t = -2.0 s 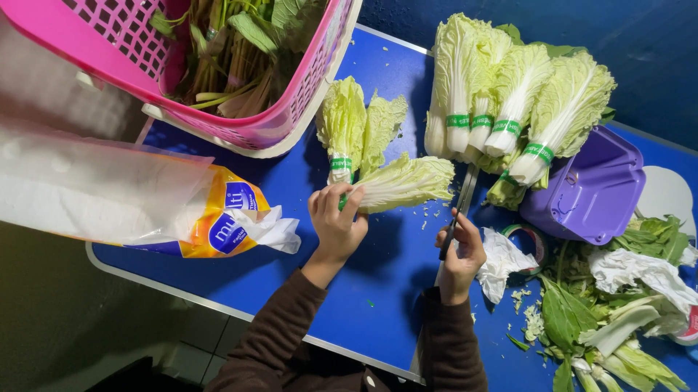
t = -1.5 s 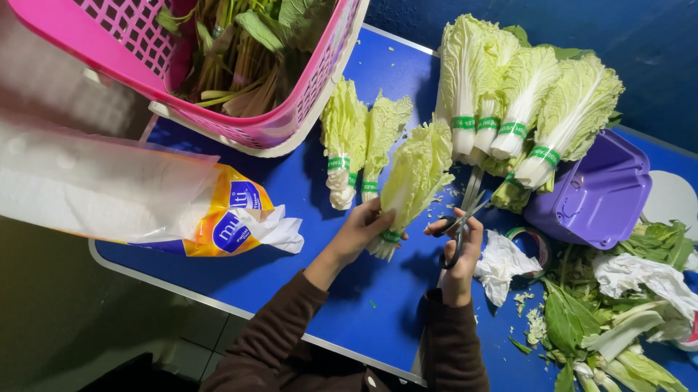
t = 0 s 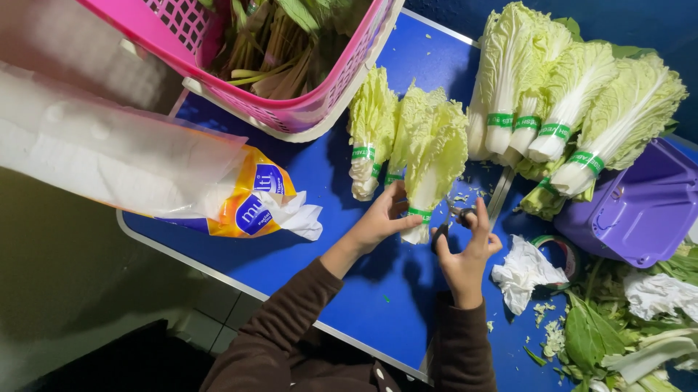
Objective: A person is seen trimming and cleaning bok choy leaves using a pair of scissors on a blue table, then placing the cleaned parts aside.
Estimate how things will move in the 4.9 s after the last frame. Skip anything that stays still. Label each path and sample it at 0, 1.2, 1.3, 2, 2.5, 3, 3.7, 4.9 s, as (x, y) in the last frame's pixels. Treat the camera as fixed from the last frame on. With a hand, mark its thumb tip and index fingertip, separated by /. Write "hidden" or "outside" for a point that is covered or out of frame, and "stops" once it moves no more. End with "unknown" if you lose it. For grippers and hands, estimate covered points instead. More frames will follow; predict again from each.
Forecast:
black-handled scissors: (454, 218) (493, 226) (483, 230) (482, 235) (493, 227) (490, 230) (442, 242) (457, 242)
banded napa cabbage bundle: (433, 174) (453, 218) (448, 222) (434, 242) (433, 242) (421, 242) (404, 219) (405, 223)
left hand: (425, 222)/(420, 190) (445, 257)/(440, 212) (447, 256)/(437, 204) (443, 247)/(445, 202) (434, 235)/(438, 197) (418, 227)/(417, 201) (392, 213)/(391, 184) (417, 230)/(401, 193)
right hand: (432, 230)/(483, 199) (461, 232)/(513, 211) (454, 235)/(504, 214) (449, 237)/(497, 225) (468, 228)/(489, 217) (463, 236)/(489, 218) (422, 249)/(447, 231) (438, 248)/(465, 230)

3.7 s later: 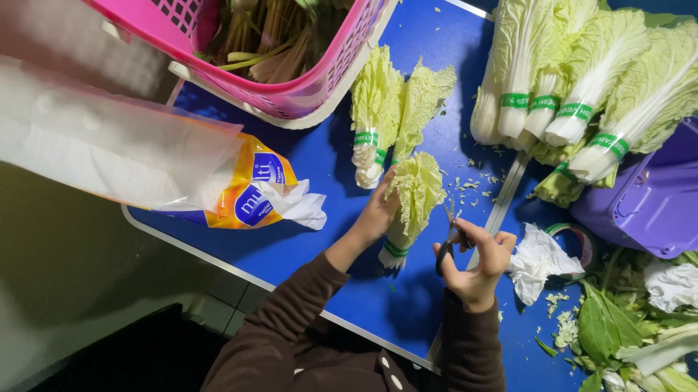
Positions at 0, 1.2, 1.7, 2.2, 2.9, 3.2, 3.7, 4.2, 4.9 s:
black-handled scissors: (449, 232) (464, 232) (498, 250) (477, 239) (473, 242) (483, 244) (486, 238) (503, 236) (489, 230)
banded napa cabbage bundle: (410, 207) (412, 216) (418, 224) (407, 217) (404, 213) (402, 212) (403, 212) (403, 185) (414, 131)
left hand: (398, 200)/(397, 170) (423, 219)/(406, 181) (438, 246)/(422, 209) (430, 218)/(440, 204) (430, 215)/(438, 201) (429, 213)/(437, 201) (426, 214)/(437, 201) (399, 173)/(388, 117) (416, 87)/(454, 33)
right hand: (428, 240)/(455, 220) (444, 238)/(474, 219) (477, 251)/(513, 236) (465, 244)/(487, 223) (464, 242)/(483, 220) (469, 242)/(486, 224) (470, 243)/(494, 224) (498, 260)/(511, 210) (491, 241)/(490, 212)

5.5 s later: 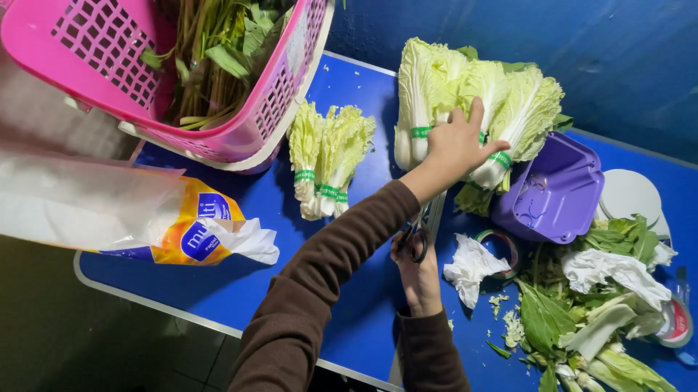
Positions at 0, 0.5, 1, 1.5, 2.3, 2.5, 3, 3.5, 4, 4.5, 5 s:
black-handled scissors: (416, 233) (414, 228) (420, 233) (430, 261) (438, 236) (437, 237) (423, 239) (427, 230) (426, 231) (424, 230) (419, 230)
banded napa cabbage bundle: (480, 103) (465, 83) (373, 209) (384, 228) (379, 214) (375, 208) (388, 216) (381, 210) (375, 217) stops
left hand: (510, 149)/(475, 101) (450, 141)/(435, 86) (366, 221)/(363, 189) (350, 220)/(343, 187) (356, 244)/(370, 213) (353, 232)/(375, 229) (368, 226)/(375, 230) (359, 223)/(359, 224) (351, 223)/(354, 224) (346, 225)/(349, 226) (345, 226)/(347, 227)
right hand: (418, 234)/(413, 228) (417, 234)/(412, 216) (409, 247)/(431, 217) (420, 269)/(448, 236) (431, 256)/(443, 227) (429, 255)/(440, 229) (410, 251)/(433, 226) (417, 236)/(438, 216) (423, 237)/(435, 219) (422, 239)/(430, 222) (418, 238)/(425, 220)

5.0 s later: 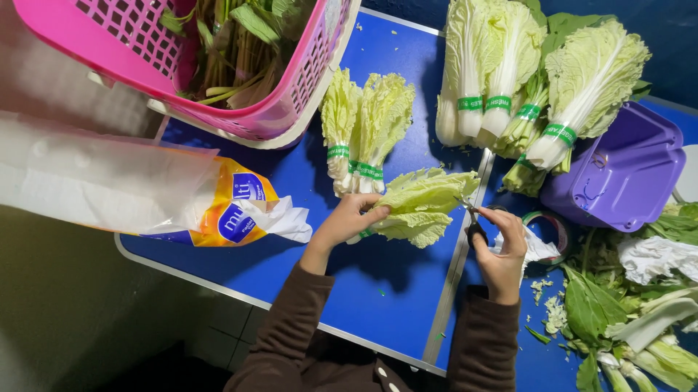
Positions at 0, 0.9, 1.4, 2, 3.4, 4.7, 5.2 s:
black-handled scissors: (472, 218) (488, 217) (479, 219) (469, 215) (416, 175) (446, 203) (445, 204)
banded napa cabbage bundle: (420, 205) (423, 164) (549, 39) (538, 56) stops
small banded cabbage bundle: (339, 125) (339, 125) (339, 125) (341, 122) (338, 56) stops
bunch of dark leafy greens: (267, 44) (267, 44) (267, 44) (267, 44) (267, 44) (290, 5) (294, 8)
left hand: (387, 209)/(387, 210) (415, 214)/(408, 175) (566, 81)/(524, 44) (357, 155)/(327, 121) (386, 91)/(373, 40) (301, 86)/(294, 77) (306, 87)/(301, 70)
right hand: (469, 226)/(481, 208) (471, 221)/(503, 202) (470, 221)/(493, 202) (448, 227)/(482, 195) (400, 167)/(426, 143) (432, 198)/(447, 185) (430, 198)/(446, 185)

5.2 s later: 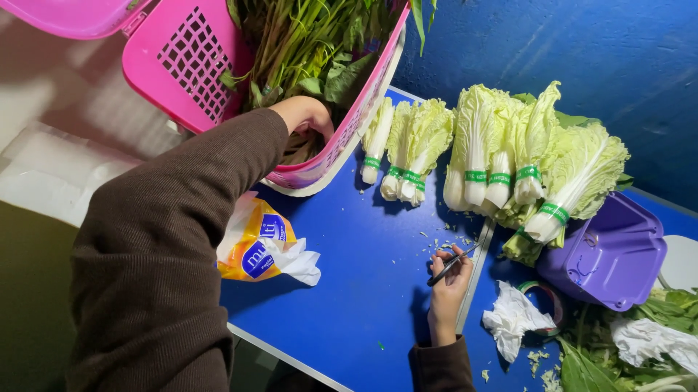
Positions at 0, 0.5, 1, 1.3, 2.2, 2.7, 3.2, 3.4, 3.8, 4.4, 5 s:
black-handled scissors: (449, 266) (449, 264) (449, 263) (449, 263) (455, 273) (490, 281) (485, 274) (485, 277) (485, 276) (485, 277) (468, 271)
bunch of dark leafy greens: (333, 84) (332, 85) (333, 87) (333, 85) (365, 176) (385, 231) (375, 228) (371, 218) stops
single green leaf with stalk: hidden hidden hidden hidden hidden hidden hidden hidden hidden (431, 206) (435, 241)
left hand: (334, 147)/(330, 131) (334, 147)/(327, 125) (332, 147)/(328, 130) (333, 129)/(318, 118) unknown
right hand: (437, 258)/(452, 248) (435, 258)/(451, 247) (435, 259)/(450, 247) (435, 260)/(449, 248) (444, 265)/(459, 256) (482, 268)/(501, 264) (475, 264)/(494, 260) (475, 264)/(493, 260) (474, 265)/(492, 260) (476, 266)/(493, 260) (452, 267)/(470, 250)

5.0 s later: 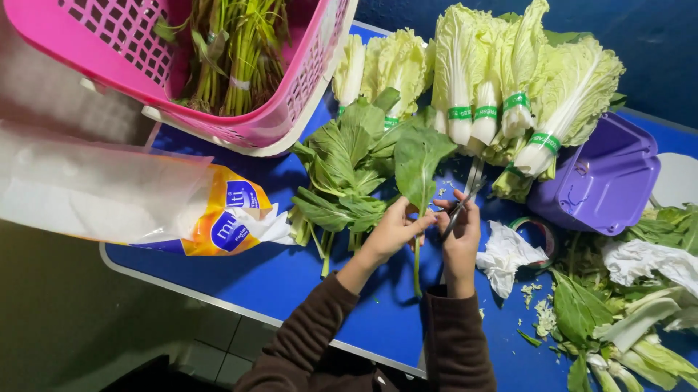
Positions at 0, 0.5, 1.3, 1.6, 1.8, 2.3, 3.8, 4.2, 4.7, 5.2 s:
black-handled scissors: (456, 215) (488, 246) (432, 217) (418, 195) (391, 198) (432, 201) (443, 238) (449, 197) (470, 245) (459, 223)
single green leaf with stalk: (419, 187) (392, 176) (335, 162) (333, 164) (338, 163) (345, 160) (353, 162) (353, 162) (357, 164) (361, 162)
small crumpled white tissue: (506, 256) (510, 245) (445, 207) (425, 179) (402, 181) (449, 187) (468, 232) (464, 193) (484, 239) (468, 215)
left hand: (430, 215)/(424, 206) (387, 192)/(390, 196) (338, 181)/(347, 167) (339, 179)/(340, 157) (345, 182)/(342, 159) (350, 181)/(355, 165) (358, 181)/(362, 163) (363, 181)/(368, 167) (367, 183)/(376, 173) (374, 182)/(382, 173)
right hand: (439, 212)/(456, 192) (494, 264)/(497, 243) (457, 223)/(440, 204) (432, 200)/(416, 181) (412, 206)/(397, 190) (453, 207)/(440, 189) (469, 255)/(457, 231) (471, 215)/(468, 191) (494, 259)/(483, 238) (477, 238)/(469, 214)

